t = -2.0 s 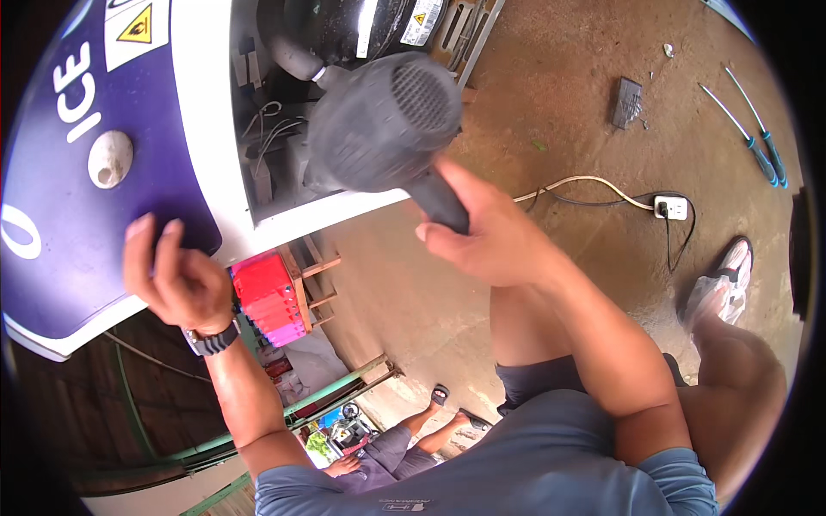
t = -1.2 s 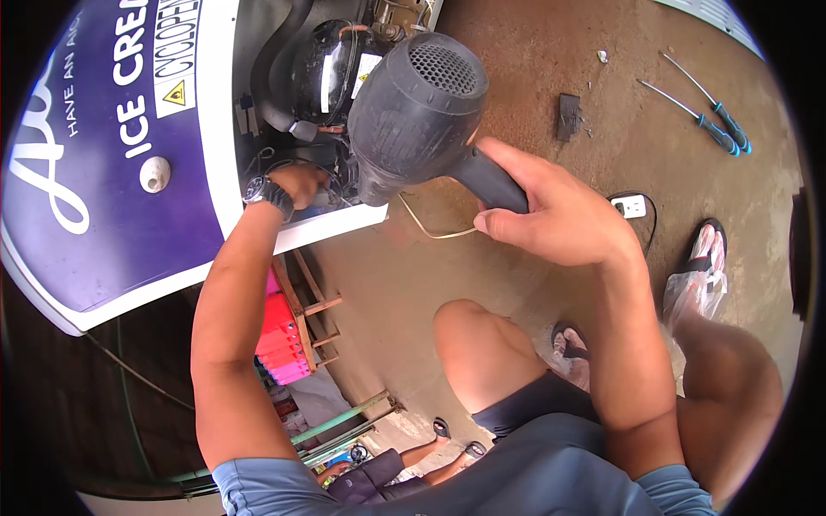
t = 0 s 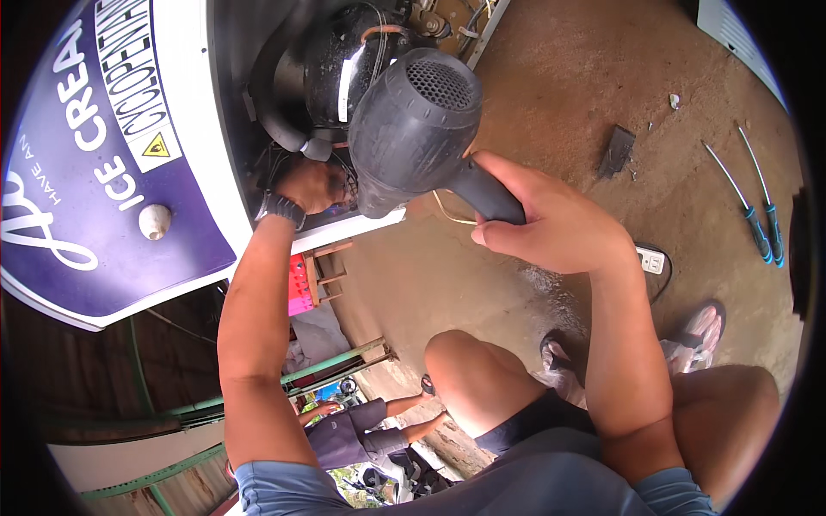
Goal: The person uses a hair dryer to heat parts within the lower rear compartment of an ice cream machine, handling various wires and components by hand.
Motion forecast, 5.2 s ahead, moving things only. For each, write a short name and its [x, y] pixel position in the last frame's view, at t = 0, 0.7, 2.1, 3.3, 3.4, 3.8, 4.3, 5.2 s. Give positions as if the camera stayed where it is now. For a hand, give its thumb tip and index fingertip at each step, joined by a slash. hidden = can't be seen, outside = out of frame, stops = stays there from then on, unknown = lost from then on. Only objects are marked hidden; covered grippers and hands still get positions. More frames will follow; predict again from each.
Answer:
black hair dryer: [413, 129] [391, 152] [342, 175] [366, 177] [366, 183] [357, 195] [360, 216] [351, 195]
left hand: [348, 195]/[344, 178] [311, 219]/[316, 205] [203, 235]/[178, 275] [226, 247]/[225, 245] [232, 249]/[237, 237] [273, 244]/[275, 229] [292, 242]/[295, 219] [294, 247]/[299, 208]
right hand: [484, 231]/[468, 175] [444, 245]/[435, 179] [383, 249]/[370, 207] [404, 240]/[390, 198] [402, 246]/[391, 202] [386, 257]/[384, 217] [384, 268]/[375, 235] [380, 259]/[362, 204]

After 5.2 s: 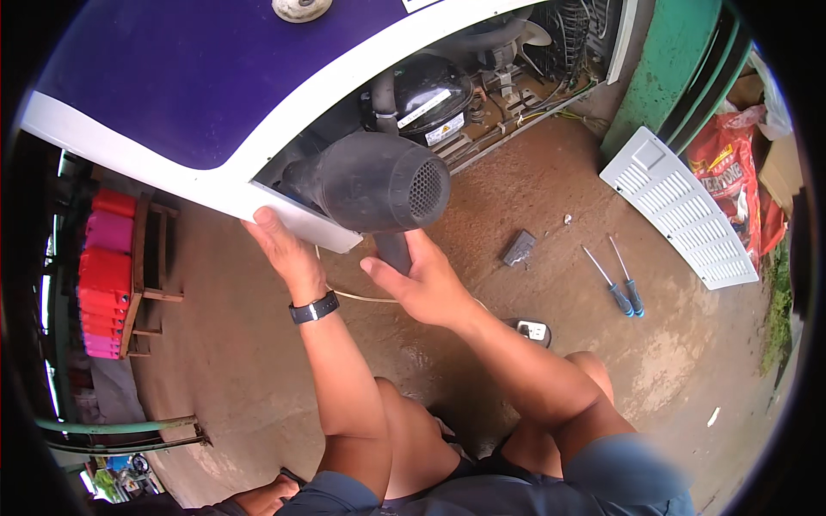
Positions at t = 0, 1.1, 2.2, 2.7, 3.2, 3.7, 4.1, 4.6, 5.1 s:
black hair dryer: [377, 186] [398, 189] [407, 212] [395, 198] [396, 190] [390, 199] [381, 202] [372, 201] [372, 199]
right hand: [368, 264]/[377, 201] [379, 266]/[385, 219] [391, 273]/[395, 230] [387, 270]/[391, 223] [383, 265]/[389, 207] [377, 271]/[382, 217] stops

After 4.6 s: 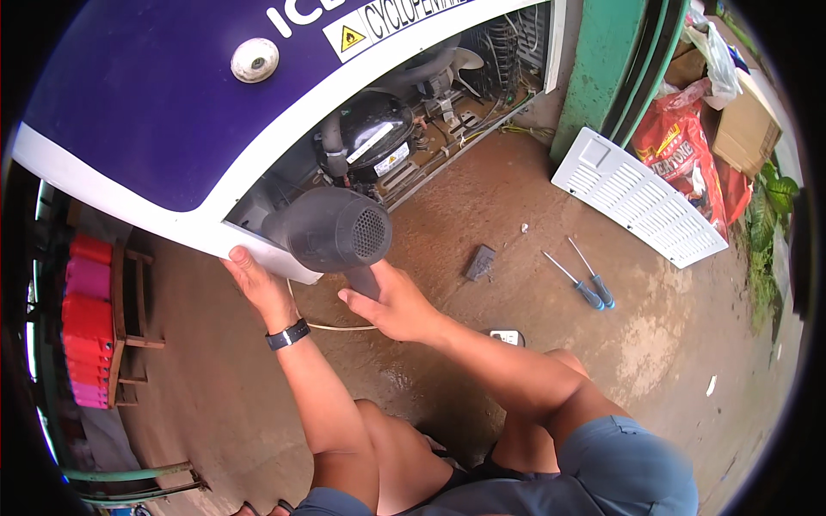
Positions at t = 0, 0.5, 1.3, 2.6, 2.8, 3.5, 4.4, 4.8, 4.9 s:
black hair dryer: [330, 232] [330, 230] [341, 234] [345, 224] [335, 222] [338, 218] [356, 198] [360, 214] [362, 214]
right hand: [346, 296]/[345, 244] [342, 296]/[342, 249] [345, 297]/[346, 249] [348, 292]/[349, 242] [343, 292]/[344, 240] [341, 287]/[342, 233] [341, 276]/[342, 249] [344, 287]/[348, 263] [343, 287]/[348, 263]

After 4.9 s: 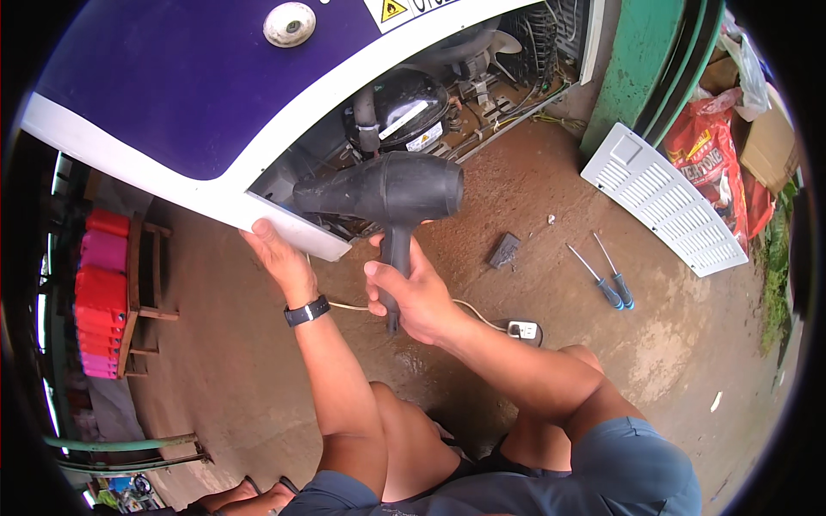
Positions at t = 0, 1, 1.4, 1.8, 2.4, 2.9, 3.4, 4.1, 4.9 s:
black hair dryer: [391, 192] [378, 190] [368, 186] [389, 174] [391, 165] [368, 168] [352, 167] [312, 183] [289, 202]
left hand: [252, 227]/[241, 205] [251, 225]/[247, 202] [251, 237]/[258, 207] [259, 241]/[271, 212] [294, 219]/[275, 204] [286, 223]/[268, 208] [282, 222]/[270, 204] [279, 220]/[271, 201] [289, 223]/[281, 209]
right hand: [367, 267]/[373, 242] [367, 271]/[375, 221] [357, 266]/[366, 213] [403, 250]/[407, 208] [403, 244]/[413, 205] [341, 230]/[363, 188] [328, 229]/[344, 189] [317, 238]/[336, 194] [313, 246]/[322, 207]

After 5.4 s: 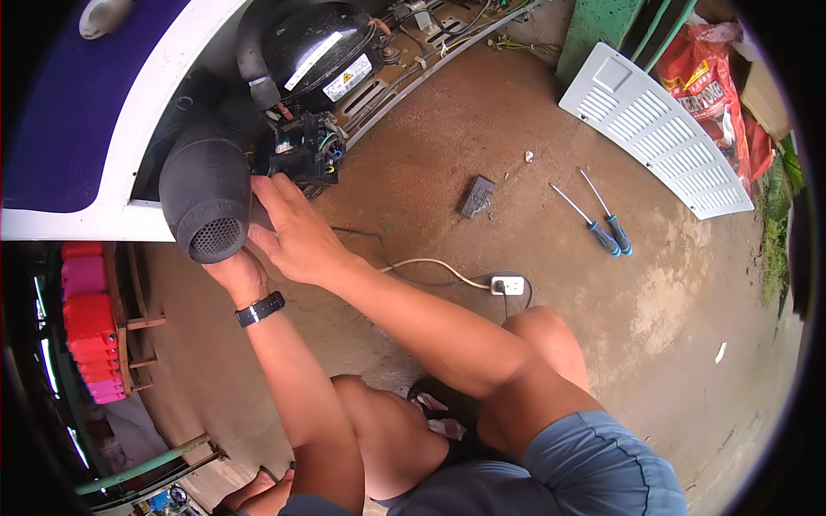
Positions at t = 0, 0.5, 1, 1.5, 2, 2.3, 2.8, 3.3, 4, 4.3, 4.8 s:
black hair dryer: [208, 193] [202, 197] [218, 194] [233, 174] [263, 141] [280, 127] [291, 115] [299, 106] [379, 47] [394, 32] [379, 38]
left hand: [208, 215]/[205, 198] [213, 215]/[204, 197] [216, 212]/[197, 200] [191, 222]/[189, 203] [194, 219]/[194, 200] [199, 213]/[194, 201] [205, 206]/[194, 199] [190, 229]/[169, 211] [229, 78]/[216, 90] [235, 82]/[219, 101] [238, 88]/[216, 111]
right hand: [247, 231]/[247, 187] [245, 235]/[244, 186] [257, 233]/[259, 185] [260, 222]/[269, 173] [256, 219]/[274, 159] [262, 213]/[281, 153] [266, 201]/[288, 146] [272, 198]/[289, 144] [359, 166]/[371, 89] [368, 151]/[385, 74] [361, 157]/[375, 81]

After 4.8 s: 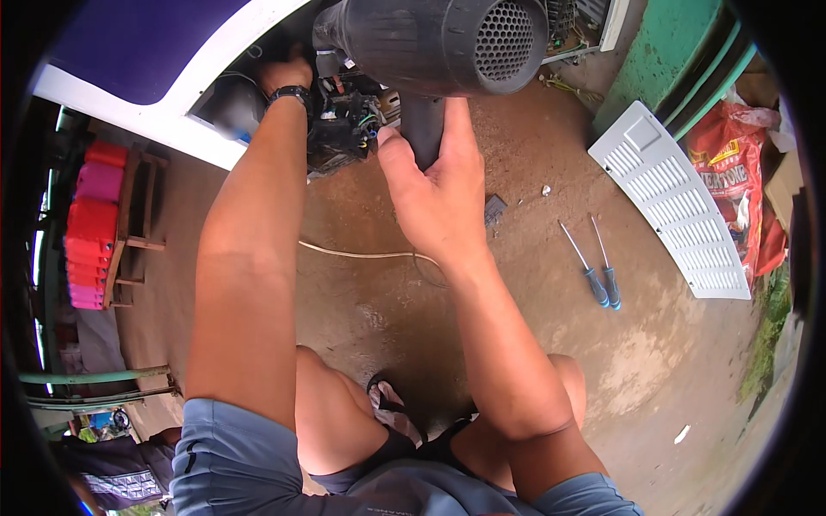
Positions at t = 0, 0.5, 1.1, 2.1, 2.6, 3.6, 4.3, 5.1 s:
black hair dryer: [432, 45] [402, 54] [324, 137] [289, 129] [276, 137] [295, 109] [344, 117] [334, 130]
left hand: [302, 52]/[276, 66] [284, 68]/[290, 71] [275, 151]/[214, 157] [292, 147]/[218, 147] [291, 150]/[222, 150] [286, 144]/[216, 150] [278, 148]/[220, 152] [232, 163]/[240, 141]
right hand: [391, 134]/[420, 78] [374, 141]/[393, 90] [343, 192]/[331, 156] [312, 172]/[315, 135] [307, 174]/[312, 137] [310, 159]/[321, 120] [336, 185]/[354, 139] [328, 204]/[338, 160]

